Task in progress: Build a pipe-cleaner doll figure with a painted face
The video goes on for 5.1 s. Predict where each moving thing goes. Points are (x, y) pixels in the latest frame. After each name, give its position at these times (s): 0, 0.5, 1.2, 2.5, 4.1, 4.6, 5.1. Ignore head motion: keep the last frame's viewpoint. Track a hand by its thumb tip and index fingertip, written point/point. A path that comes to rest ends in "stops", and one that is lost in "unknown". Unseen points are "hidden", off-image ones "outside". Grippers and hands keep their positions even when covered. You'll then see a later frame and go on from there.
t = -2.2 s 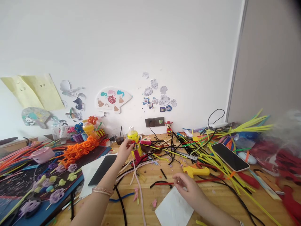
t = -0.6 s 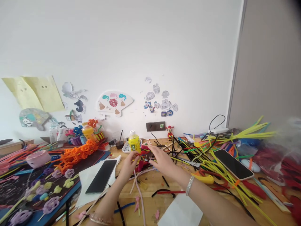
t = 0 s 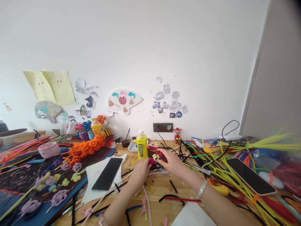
pipe-cleaner doll with magenta body: (154, 159) (165, 162) (166, 164) (169, 167) (144, 170) stops
left hand: (150, 164)/(153, 162) (160, 168)/(160, 163) (162, 171)/(163, 165) (168, 173)/(169, 176) (165, 187)/(164, 191) (166, 193)/(166, 200) (170, 185)/(173, 186)
right hand: (159, 160)/(157, 150) (171, 162)/(169, 154) (171, 164)/(169, 156) (177, 164)/(173, 156) (175, 193)/(173, 194) (176, 185)/(178, 187) (177, 184)/(175, 186)

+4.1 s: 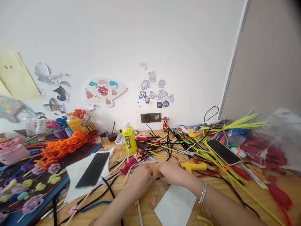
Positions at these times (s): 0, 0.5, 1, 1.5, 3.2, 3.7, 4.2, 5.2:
short black pipe-cleaner piece: hidden (161, 171) (158, 171) (161, 170) (155, 174) (155, 174) (155, 174) (157, 166)
cream lighter: hidden hidden hidden hidden (254, 174) (243, 152) (233, 138) (199, 163)
left hand: (153, 174)/(152, 177) (153, 179)/(154, 185) (157, 172)/(160, 171) (157, 168)/(156, 177) (154, 170)/(151, 175) (153, 170)/(150, 175) (153, 170)/(150, 175) (154, 163)/(153, 169)
right hand: (162, 177)/(161, 178) (163, 170)/(165, 172) (164, 169)/(162, 171) (172, 170)/(171, 168) (244, 160)/(248, 161) (241, 154)/(243, 154) (233, 136)/(232, 142) (201, 146)/(202, 167)

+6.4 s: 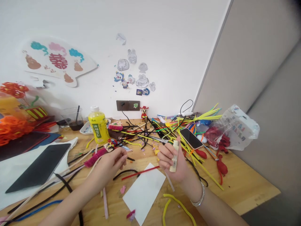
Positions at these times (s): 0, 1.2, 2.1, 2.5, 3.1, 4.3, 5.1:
short black pipe-cleaner piece: (130, 159) (152, 189) (142, 172) (138, 166) (137, 165) (146, 175) (151, 175)
cream lighter: (174, 156) (161, 163) (164, 153) (163, 151) (163, 152) (158, 155) (149, 163)
left hand: (127, 155)/(125, 161) (149, 192)/(161, 174) (139, 172)/(144, 168) (134, 164)/(137, 159) (133, 164)/(137, 159) (138, 177)/(147, 177) (151, 176)/(149, 189)
right hand: (177, 136)/(177, 157) (165, 142)/(160, 161) (164, 142)/(164, 153) (163, 142)/(163, 154) (163, 144)/(164, 154) (160, 142)/(158, 151) (149, 157)/(152, 153)

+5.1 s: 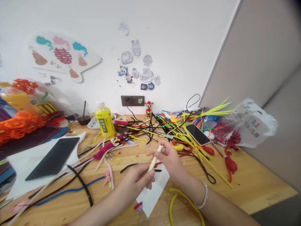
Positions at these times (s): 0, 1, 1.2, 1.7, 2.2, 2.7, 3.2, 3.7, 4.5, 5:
short black pipe-cleaner piece: (157, 170) (159, 178) (157, 174) (156, 174) (159, 174) (158, 174) (157, 177) (156, 179) (151, 166) (143, 163)
cream lighter: (156, 158) (153, 158) (156, 159) (157, 160) (158, 161) (158, 160) (157, 161) (156, 160) (163, 150) (163, 146)
left hand: (158, 171)/(156, 183) (157, 176)/(157, 176) (155, 176)/(157, 173) (154, 171)/(156, 181) (155, 174)/(157, 185) (154, 171)/(151, 187) (155, 171)/(152, 184) (155, 169)/(154, 179) (151, 163)/(152, 165) (143, 154)/(139, 162)
right hand: (155, 152)/(158, 148) (156, 158)/(153, 154) (160, 159)/(158, 156) (157, 164)/(157, 163) (156, 162)/(159, 161) (157, 163)/(157, 160) (154, 165)/(155, 165) (155, 166)/(153, 164) (163, 144)/(160, 146) (166, 139)/(156, 141)

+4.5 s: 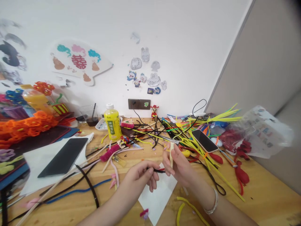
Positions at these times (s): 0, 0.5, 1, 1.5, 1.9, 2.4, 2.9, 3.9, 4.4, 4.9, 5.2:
short black pipe-cleaner piece: (159, 171) (151, 167) (153, 170) (146, 158) (147, 158) (150, 154) (150, 159) (150, 158) (150, 158) (151, 159) (152, 162)
cream lighter: (171, 155) (171, 150) (180, 159) (171, 155) (164, 156) (164, 159) (164, 163) (167, 162) (166, 163) (164, 166) (164, 166)
left hand: (160, 168)/(160, 170) (151, 158)/(146, 166) (152, 158)/(147, 171) (147, 153)/(142, 164) (142, 152)/(138, 165) (144, 155)/(140, 167) (143, 158)/(139, 170) (143, 158)/(140, 170) (144, 157)/(140, 170) (144, 158)/(141, 170) (146, 161)/(142, 173)
right hand: (172, 149)/(168, 151) (174, 143)/(164, 145) (176, 144)/(175, 157) (173, 145)/(168, 151) (165, 154)/(159, 154) (165, 156)/(162, 169) (163, 160)/(165, 170) (166, 152)/(167, 168) (165, 154)/(165, 169) (163, 155)/(162, 170) (162, 156)/(163, 171)

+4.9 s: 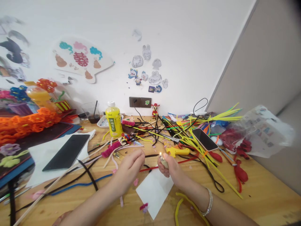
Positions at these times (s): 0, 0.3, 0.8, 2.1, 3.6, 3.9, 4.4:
short black pipe-cleaner piece: (151, 156) (152, 159) (152, 158) (151, 156) (151, 156) (151, 156) (149, 177)
cream lighter: (164, 163) (164, 163) (164, 163) (160, 166) (160, 162) (159, 162) (170, 154)
left hand: (145, 154)/(141, 166) (146, 157)/(142, 168) (145, 156)/(141, 168) (144, 155)/(141, 166) (144, 156)/(141, 168) (144, 157)/(141, 167) (146, 168)/(142, 179)
right hand: (163, 152)/(162, 167) (162, 153)/(163, 168) (162, 155)/(163, 169) (159, 156)/(158, 171) (159, 159)/(163, 170) (159, 159)/(162, 168) (170, 146)/(167, 158)

